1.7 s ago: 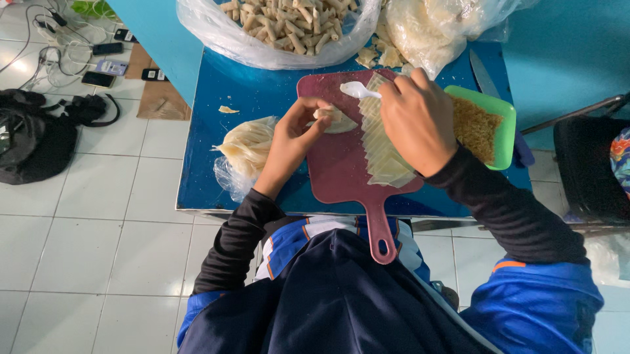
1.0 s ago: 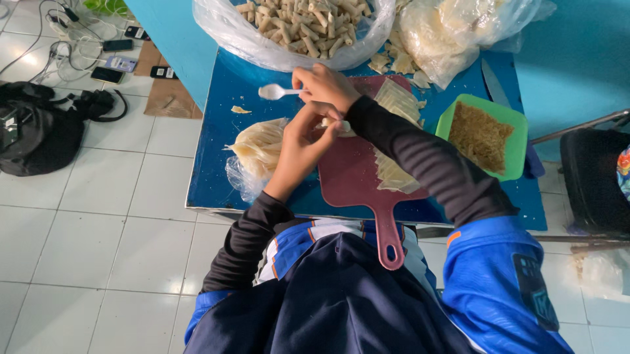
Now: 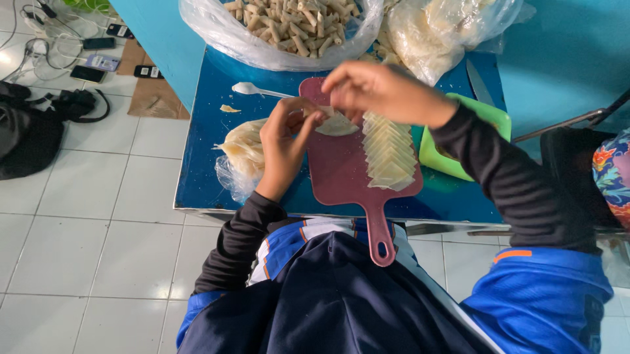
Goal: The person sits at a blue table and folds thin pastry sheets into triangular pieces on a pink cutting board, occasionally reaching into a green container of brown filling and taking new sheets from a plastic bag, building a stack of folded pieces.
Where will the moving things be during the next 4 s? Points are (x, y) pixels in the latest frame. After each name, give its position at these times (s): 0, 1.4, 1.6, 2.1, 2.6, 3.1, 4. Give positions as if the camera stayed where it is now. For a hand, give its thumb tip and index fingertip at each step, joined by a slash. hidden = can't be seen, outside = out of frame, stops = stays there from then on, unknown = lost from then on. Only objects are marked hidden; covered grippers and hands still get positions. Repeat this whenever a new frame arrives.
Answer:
white plastic spoon: (260, 91) (260, 91) (260, 91) (260, 91) (261, 71) (351, 109) (356, 108)
left hand: (319, 115)/(310, 105) (322, 141)/(329, 131) (321, 141)/(328, 132) (322, 140)/(327, 131) (325, 142)/(331, 134) stops
right hand: (342, 98)/(328, 93) (357, 123)/(342, 118) (354, 122)/(335, 113) (314, 95)/(307, 92) (269, 74)/(260, 66) (363, 107)/(362, 107) (369, 103)/(373, 107)

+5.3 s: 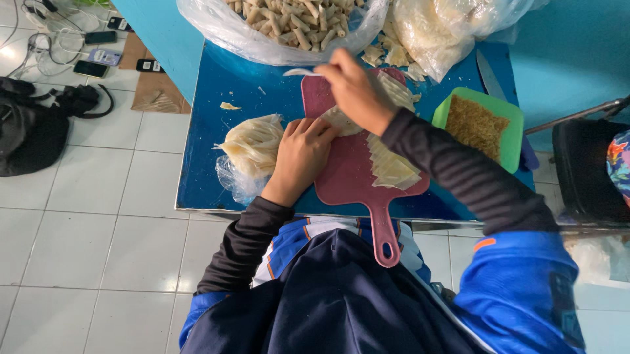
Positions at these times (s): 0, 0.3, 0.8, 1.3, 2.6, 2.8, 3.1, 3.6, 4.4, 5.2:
white plastic spoon: (309, 73) (257, 83) (263, 87) stops
left hand: (330, 141)/(337, 131) (328, 140)/(334, 132) (328, 145)/(334, 131) (327, 146)/(334, 135) (317, 132)/(316, 129) (322, 132)/(316, 129) (335, 136)/(317, 126) (326, 131)/(313, 131) (330, 131)/(323, 123) (333, 130)/(326, 123)
right hand: (334, 77)/(317, 66) (263, 76)/(259, 72) (464, 75)/(447, 65) (445, 149)/(441, 139) (352, 122)/(356, 119) (337, 130)/(339, 124) (341, 132)/(340, 125) (343, 129)/(343, 124) (343, 122)/(347, 121) (497, 122)/(489, 111)

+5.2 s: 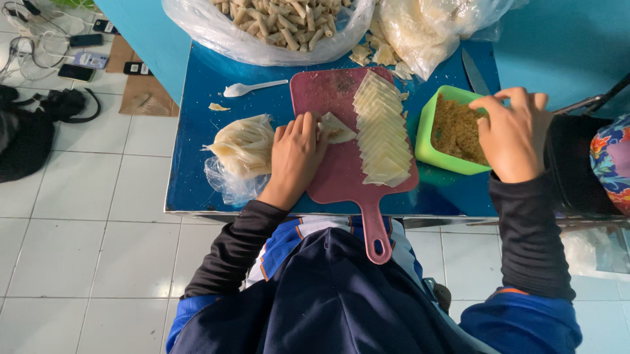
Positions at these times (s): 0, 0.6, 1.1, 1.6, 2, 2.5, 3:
left hand: (324, 130)/(317, 123) (325, 137)/(326, 130) (323, 140)/(327, 130) (323, 138)/(321, 122) (324, 141)/(321, 126) (319, 135)/(317, 131) (321, 129)/(318, 122)
right hand: (483, 118)/(475, 108) (350, 133)/(355, 126) (345, 134)/(352, 128) (340, 142)/(339, 130) (346, 143)/(334, 136) (330, 155)/(334, 132) (325, 131)/(323, 121)

